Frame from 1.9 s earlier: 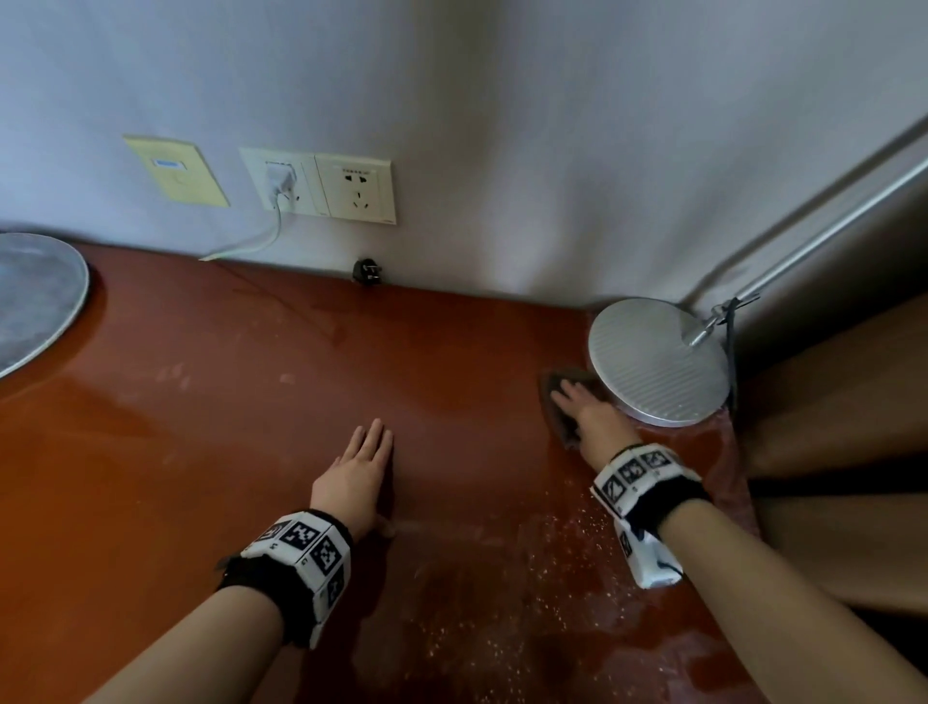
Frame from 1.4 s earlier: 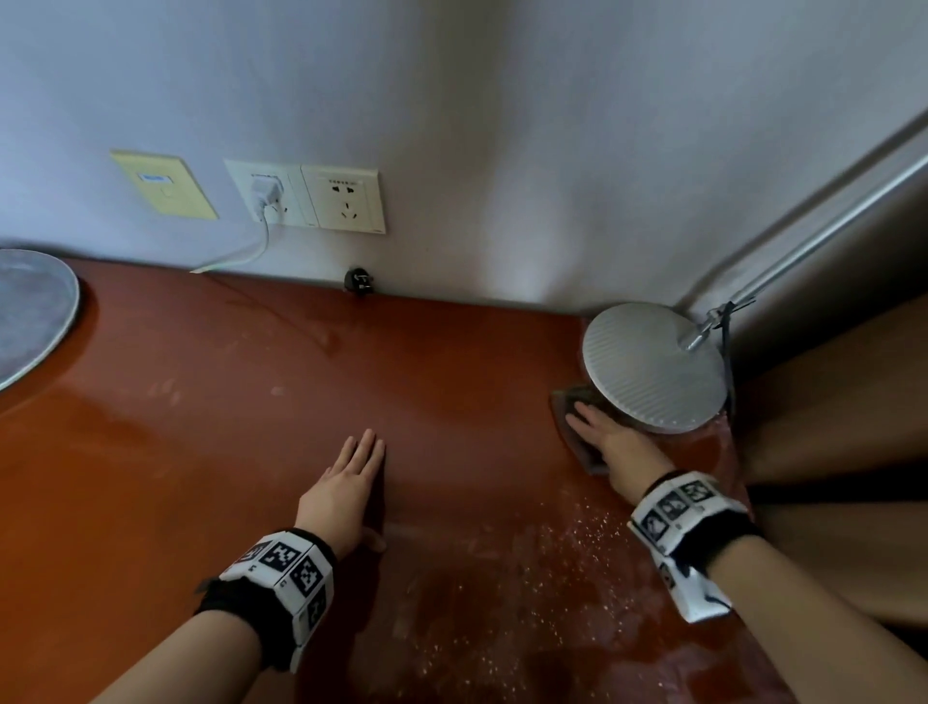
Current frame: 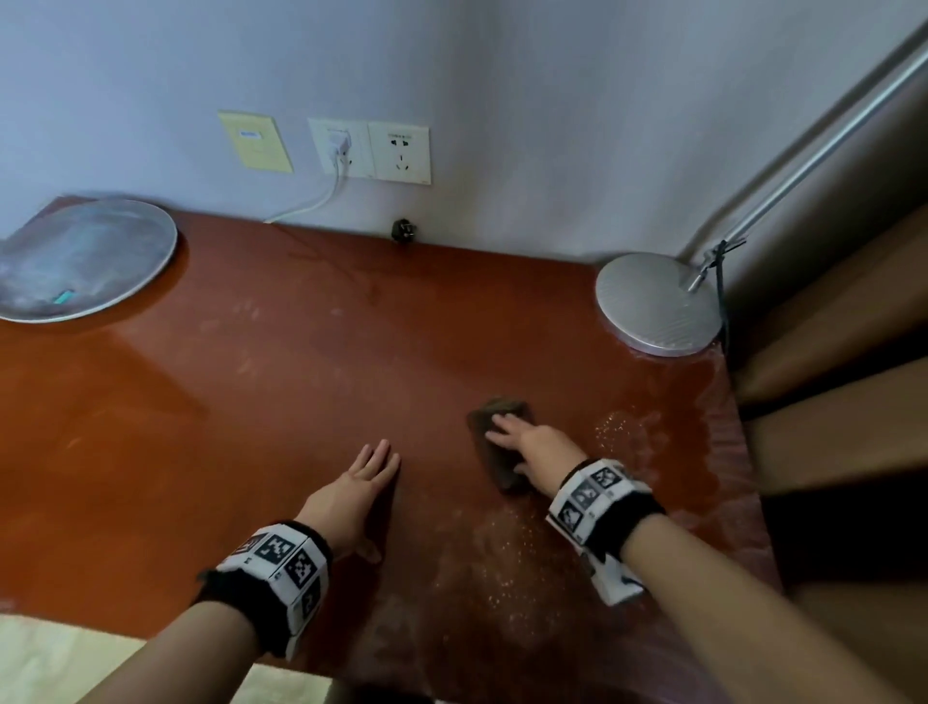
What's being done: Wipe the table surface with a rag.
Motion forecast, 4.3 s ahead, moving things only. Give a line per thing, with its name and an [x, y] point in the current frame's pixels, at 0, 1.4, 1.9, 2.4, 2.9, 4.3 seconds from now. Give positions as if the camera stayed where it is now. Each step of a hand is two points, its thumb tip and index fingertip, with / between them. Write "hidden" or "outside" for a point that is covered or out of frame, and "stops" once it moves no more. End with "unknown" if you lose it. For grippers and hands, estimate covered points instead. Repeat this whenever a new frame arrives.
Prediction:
folded dark brown rag: [499, 443] [401, 619] [504, 618] [574, 645] [614, 635] [611, 496]
left hand: [377, 553]/[400, 441] [295, 593]/[354, 521] [296, 602]/[351, 523] [306, 598]/[352, 525] [370, 627]/[365, 522] [498, 489]/[507, 418]
right hand: [523, 456]/[482, 421] [425, 642]/[389, 590] [514, 648]/[485, 590] [600, 688]/[556, 625] [613, 669]/[594, 596] [607, 515]/[595, 459]

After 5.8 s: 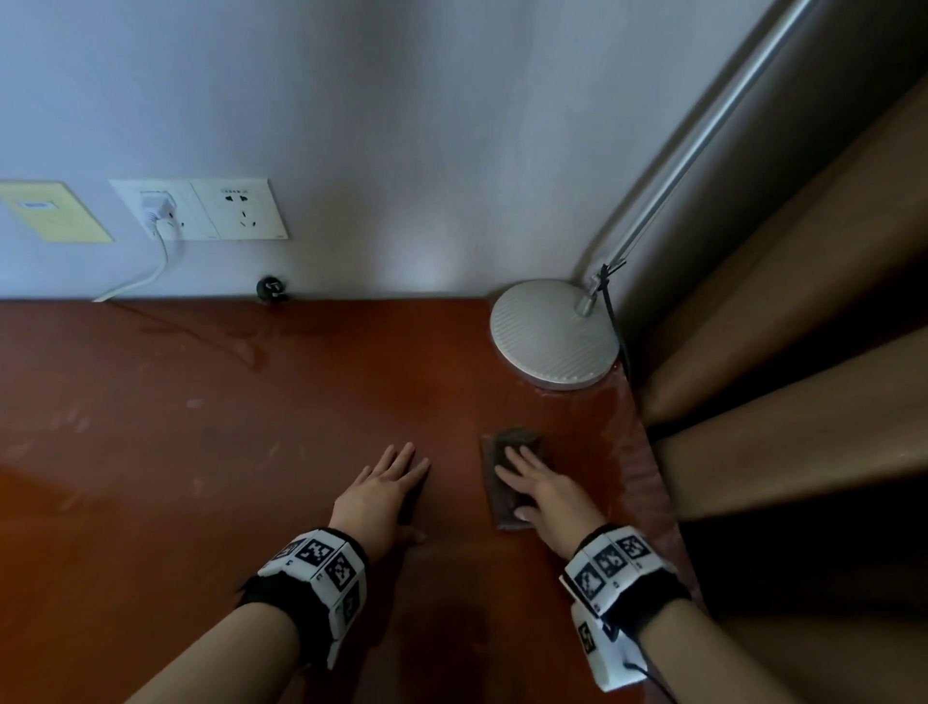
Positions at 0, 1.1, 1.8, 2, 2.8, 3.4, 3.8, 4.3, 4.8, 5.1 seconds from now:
folded dark brown rag: [510, 476] [522, 431] [546, 421] [562, 428] [600, 409] [606, 406] [609, 393] [612, 482] [629, 491] [638, 580]
left hand: [425, 526]/[430, 442] [420, 503]/[420, 417] [421, 503]/[418, 420] [419, 501]/[417, 420] [419, 500]/[416, 420] [454, 508]/[452, 422] [454, 506]/[452, 421] [452, 523]/[453, 435] [460, 592]/[465, 491] [457, 605]/[464, 499]
right hand: [517, 500]/[496, 451] [521, 452]/[505, 404] [549, 448]/[533, 401] [558, 457]/[548, 409] [588, 428]/[592, 386] [592, 419]/[600, 381] [596, 405]/[605, 376] [598, 508]/[598, 453] [616, 520]/[620, 462] [616, 608]/[617, 534]

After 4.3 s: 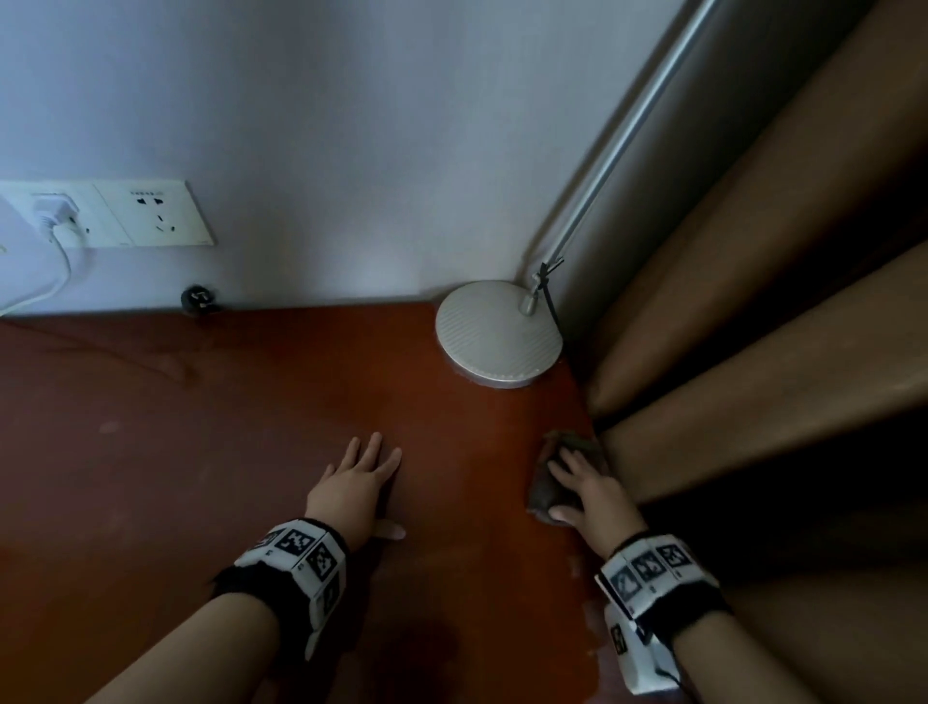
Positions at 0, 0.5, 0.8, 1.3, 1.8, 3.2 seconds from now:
folded dark brown rag: [561, 475] [578, 482] [589, 569] [598, 644] outside outside
left hand: [403, 532]/[402, 441] [414, 603]/[416, 498] [411, 617]/[415, 506] outside/[434, 617] stops
right hand: [549, 502]/[546, 448] [567, 512]/[568, 455] [570, 600]/[567, 526] [573, 678]/[578, 594] outside/[577, 684] outside

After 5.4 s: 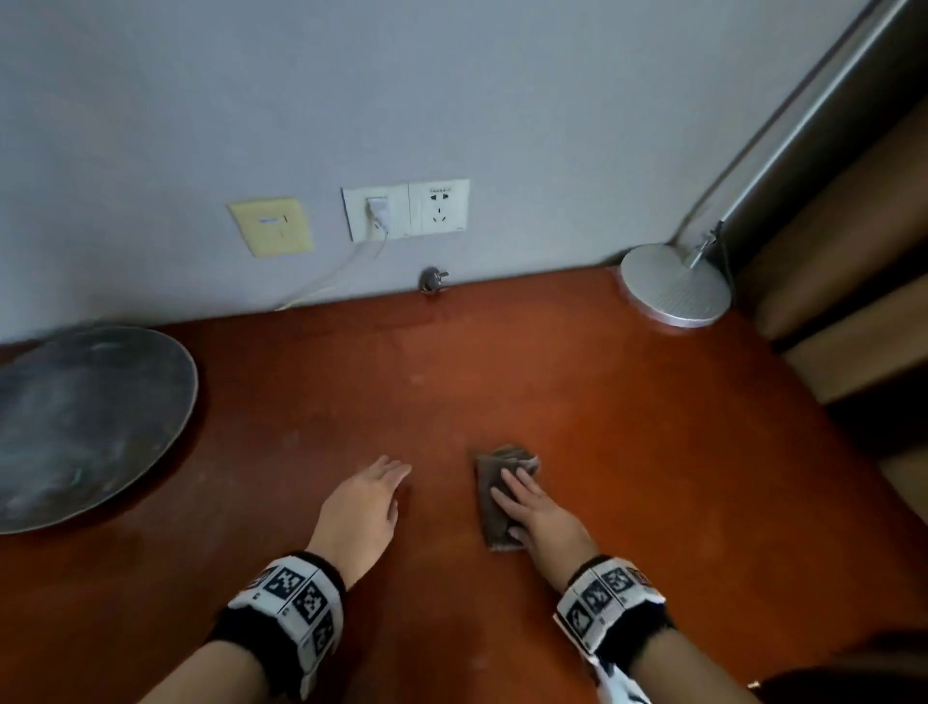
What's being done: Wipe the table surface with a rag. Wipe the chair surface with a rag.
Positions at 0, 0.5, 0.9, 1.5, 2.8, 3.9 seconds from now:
folded dark brown rag: [503, 495] [453, 632] [450, 630] outside outside outside
left hand: [399, 482]/[416, 442] [462, 592]/[460, 537] [459, 573]/[455, 557] [565, 668]/[578, 669] outside outside
right hand: [509, 521]/[489, 480] [509, 646]/[541, 598] [448, 653]/[499, 607] outside unknown

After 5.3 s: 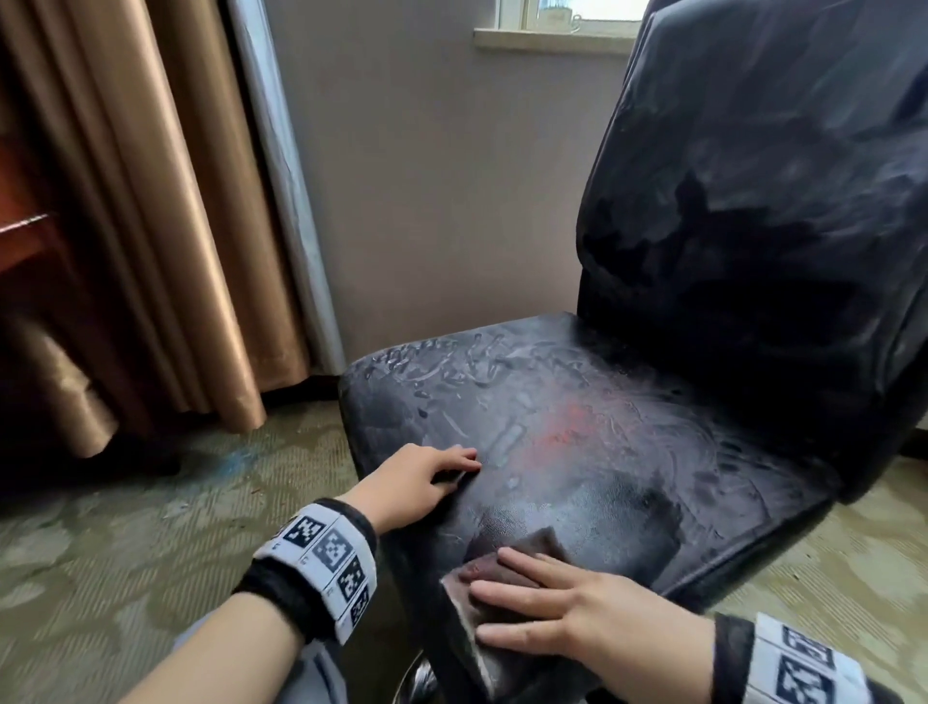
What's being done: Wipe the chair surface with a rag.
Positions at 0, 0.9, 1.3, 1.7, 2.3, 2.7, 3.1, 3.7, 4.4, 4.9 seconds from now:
folded dark brown rag: [505, 610] [681, 504] [773, 452] [776, 442] [692, 427] [633, 420] [564, 436] [570, 479] [491, 522] [458, 516]
left hand: [461, 475]/[482, 461] [570, 579]/[593, 491] [563, 574]/[590, 491] [560, 573]/[587, 494] [490, 538]/[517, 454] [483, 532]/[513, 449] [481, 532]/[508, 450] [539, 490]/[590, 455] [449, 539]/[511, 538] [434, 539]/[477, 516]
right hand: [529, 605]/[485, 638] [739, 545]/[643, 484] [842, 485]/[760, 426] [833, 469]/[766, 423] [735, 443]/[671, 415] [675, 442]/[617, 409] [608, 459]/[553, 432] [620, 472]/[555, 454] [612, 506]/[586, 441] [516, 518]/[491, 437]

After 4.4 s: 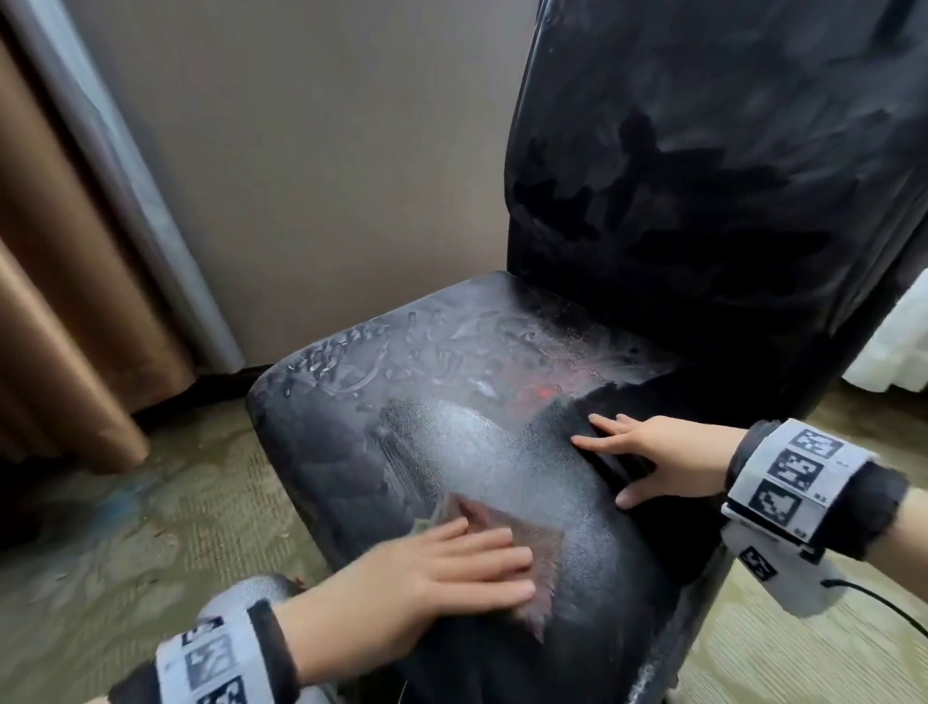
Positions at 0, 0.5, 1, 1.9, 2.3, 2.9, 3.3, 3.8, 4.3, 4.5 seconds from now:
folded dark brown rag: [493, 562] [459, 573] [458, 609] [425, 512] [397, 481] [275, 387] [297, 376] [328, 357] [424, 404] [369, 350]
left hand: [445, 590]/[525, 582] [435, 611]/[481, 567] [408, 660]/[491, 610] [390, 548]/[423, 488] [367, 513]/[388, 460] [266, 417]/[277, 411] [293, 385]/[294, 367] [326, 359]/[320, 335] [412, 423]/[430, 382] [377, 360]/[380, 334]
right hand: [609, 501]/[565, 430] [523, 552]/[469, 455] [528, 570]/[466, 469] [547, 579]/[474, 483] [535, 518]/[463, 434] [531, 492]/[470, 411] stops

